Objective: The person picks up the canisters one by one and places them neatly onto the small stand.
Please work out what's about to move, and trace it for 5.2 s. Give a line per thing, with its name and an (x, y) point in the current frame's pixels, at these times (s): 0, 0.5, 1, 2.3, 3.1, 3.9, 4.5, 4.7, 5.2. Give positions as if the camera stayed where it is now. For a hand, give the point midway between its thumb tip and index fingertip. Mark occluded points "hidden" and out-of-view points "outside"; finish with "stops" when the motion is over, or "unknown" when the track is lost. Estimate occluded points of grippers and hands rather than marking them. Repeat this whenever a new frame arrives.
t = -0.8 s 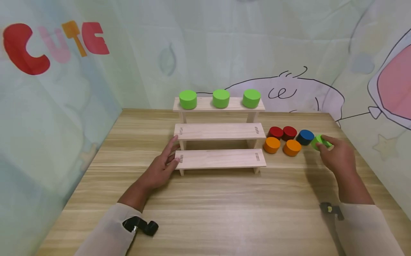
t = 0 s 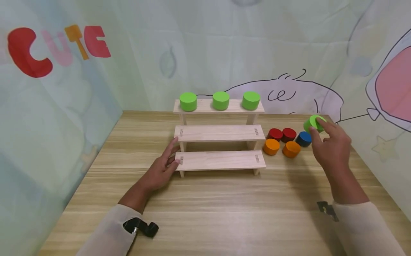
green round canister: (315, 124) (306, 113) (295, 104) (222, 103) (195, 122) (188, 128) stops
right hand: (305, 121) (296, 111) (284, 102) (214, 104) (186, 121) (180, 127) (182, 127) (183, 127) (195, 128)

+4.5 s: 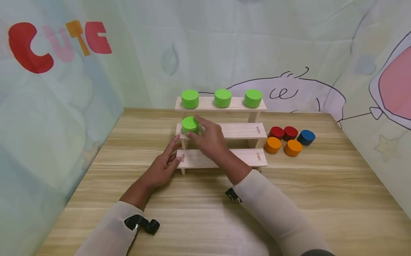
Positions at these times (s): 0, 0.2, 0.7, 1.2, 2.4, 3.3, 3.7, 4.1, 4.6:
right hand: (184, 125) (185, 125) (197, 126) (213, 127) (267, 127) (285, 135) (282, 141) (282, 144) (282, 146)

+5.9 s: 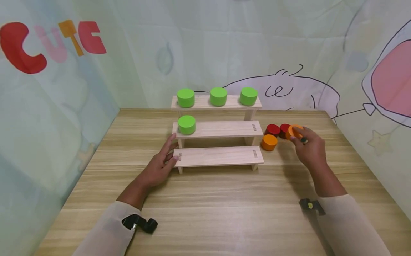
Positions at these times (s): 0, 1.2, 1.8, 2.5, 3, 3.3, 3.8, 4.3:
orange round canister: (294, 132) (294, 119) (283, 109) (256, 99) (234, 107) (229, 112) (220, 119) (218, 123)
right hand: (283, 131) (285, 121) (273, 111) (246, 102) (225, 108) (218, 113) (210, 119) (207, 124)

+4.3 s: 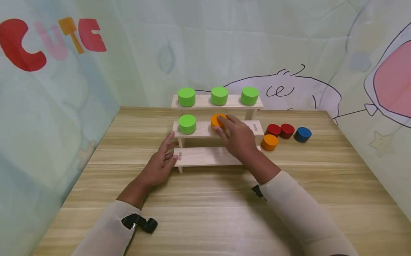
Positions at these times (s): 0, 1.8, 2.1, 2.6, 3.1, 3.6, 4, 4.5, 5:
right hand: (208, 123) (228, 123) (236, 122) (260, 119) (268, 118) (266, 123) (261, 134) (261, 140) (261, 142)

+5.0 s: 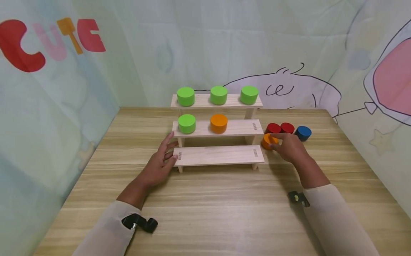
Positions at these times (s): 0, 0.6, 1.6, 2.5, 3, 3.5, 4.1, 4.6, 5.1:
orange round canister: (268, 142) (269, 142) (268, 142) (275, 130) (280, 119) (279, 116) (270, 115) (258, 118) (252, 121)
right hand: (261, 141) (261, 142) (260, 142) (266, 130) (271, 120) (271, 116) (262, 117) (250, 119) (244, 123)

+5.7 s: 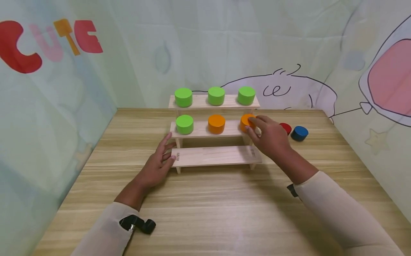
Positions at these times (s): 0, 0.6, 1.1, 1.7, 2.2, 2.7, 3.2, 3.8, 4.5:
red round canister: (269, 131) (269, 131) (269, 131) (269, 131) (269, 131) (269, 131) (269, 130) (270, 131) (271, 121)
right hand: (239, 124) (240, 123) (246, 121) (275, 112) (279, 114) (262, 125) (261, 131) (261, 131) (263, 125)

